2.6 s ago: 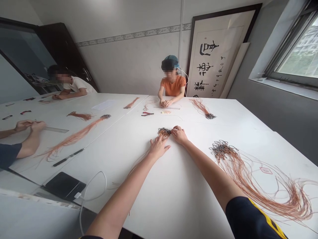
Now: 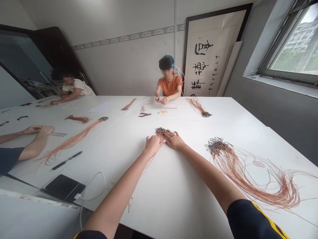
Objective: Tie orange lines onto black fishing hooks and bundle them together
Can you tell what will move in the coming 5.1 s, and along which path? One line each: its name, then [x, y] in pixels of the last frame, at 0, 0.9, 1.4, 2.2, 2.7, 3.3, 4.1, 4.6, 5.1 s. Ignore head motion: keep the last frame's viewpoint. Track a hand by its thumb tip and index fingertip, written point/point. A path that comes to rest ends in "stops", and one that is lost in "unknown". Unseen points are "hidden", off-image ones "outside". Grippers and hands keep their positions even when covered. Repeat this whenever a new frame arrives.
right hand: [164, 143]/[163, 136] [164, 143]/[163, 136] [164, 142]/[163, 135] [165, 143]/[163, 135] [164, 143]/[162, 135] [164, 143]/[162, 135] [166, 140]/[165, 131] [193, 139]/[195, 138] [210, 145]/[212, 146]

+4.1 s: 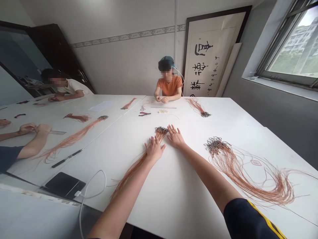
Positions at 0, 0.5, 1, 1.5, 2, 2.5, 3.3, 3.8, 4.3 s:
left hand: [164, 145]/[160, 139] [185, 133]/[183, 130] unknown
right hand: [165, 139]/[165, 130] [193, 138]/[194, 137] [209, 144]/[211, 145] [207, 146]/[210, 147] [205, 144]/[208, 148] [206, 138]/[208, 141] [200, 115]/[193, 114] [203, 114]/[201, 112] [206, 117]/[204, 115]

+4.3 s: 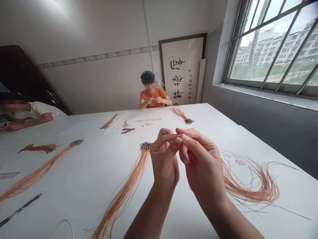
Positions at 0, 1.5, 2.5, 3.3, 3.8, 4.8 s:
black fishing hook with orange line: hidden [181, 143] [177, 139] [180, 136] hidden hidden
left hand: [183, 137]/[181, 138] [176, 136]/[176, 142] [181, 140]/[167, 129] [180, 141]/[166, 130] [179, 139]/[167, 131] [174, 141]/[180, 141]
right hand: [181, 136]/[178, 135] [182, 134]/[180, 131] [175, 139]/[176, 139] [176, 137]/[179, 140] [175, 137]/[177, 138] [178, 134]/[177, 134]

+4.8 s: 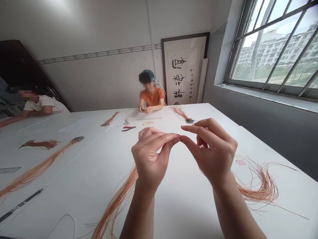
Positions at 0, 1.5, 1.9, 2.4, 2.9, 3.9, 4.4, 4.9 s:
black fishing hook with orange line: hidden [203, 149] [204, 151] [206, 155] [206, 156] [194, 152] [191, 154] [190, 145]
left hand: [178, 138]/[185, 138] [183, 136]/[183, 139] [186, 137]/[186, 141] [187, 139]/[188, 141] [187, 139]/[188, 142] [184, 138]/[186, 136] [185, 139]/[189, 137] [173, 132]/[174, 136]
right hand: [182, 131]/[181, 132] [195, 123]/[198, 131] [196, 127]/[199, 135] [196, 131]/[200, 136] [196, 130]/[200, 137] [189, 132]/[191, 139] [185, 135]/[187, 141] [192, 125]/[187, 129]

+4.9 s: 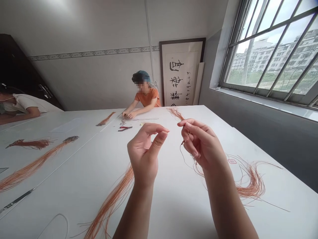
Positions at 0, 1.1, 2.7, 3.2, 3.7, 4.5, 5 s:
black fishing hook with orange line: [183, 142] [181, 139] [201, 136] [191, 141] [172, 154] [175, 145] [176, 142]
right hand: [185, 123]/[181, 127] [184, 125]/[186, 124] [210, 122]/[214, 120] [197, 127]/[195, 125] [173, 145]/[173, 144] [176, 135]/[181, 135] [178, 126]/[182, 124]

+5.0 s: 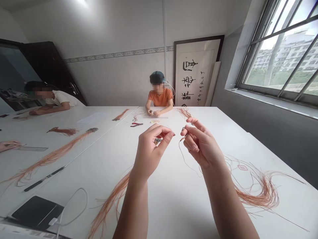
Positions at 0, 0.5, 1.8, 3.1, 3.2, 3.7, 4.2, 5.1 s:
black fishing hook with orange line: [182, 138] [184, 135] [175, 144] [169, 132] stops
left hand: [175, 132]/[175, 139] [185, 141]/[184, 143] [166, 131]/[167, 145] [170, 131]/[170, 134] [170, 131]/[171, 134] [171, 129]/[169, 133] [167, 128]/[168, 128] [169, 130]/[169, 132]
right hand: [184, 124]/[189, 123] [189, 121]/[193, 122] [177, 133]/[175, 148] [170, 134]/[172, 143] [168, 135]/[172, 143] [169, 136]/[172, 142] [168, 134]/[172, 140] [166, 136]/[172, 141]

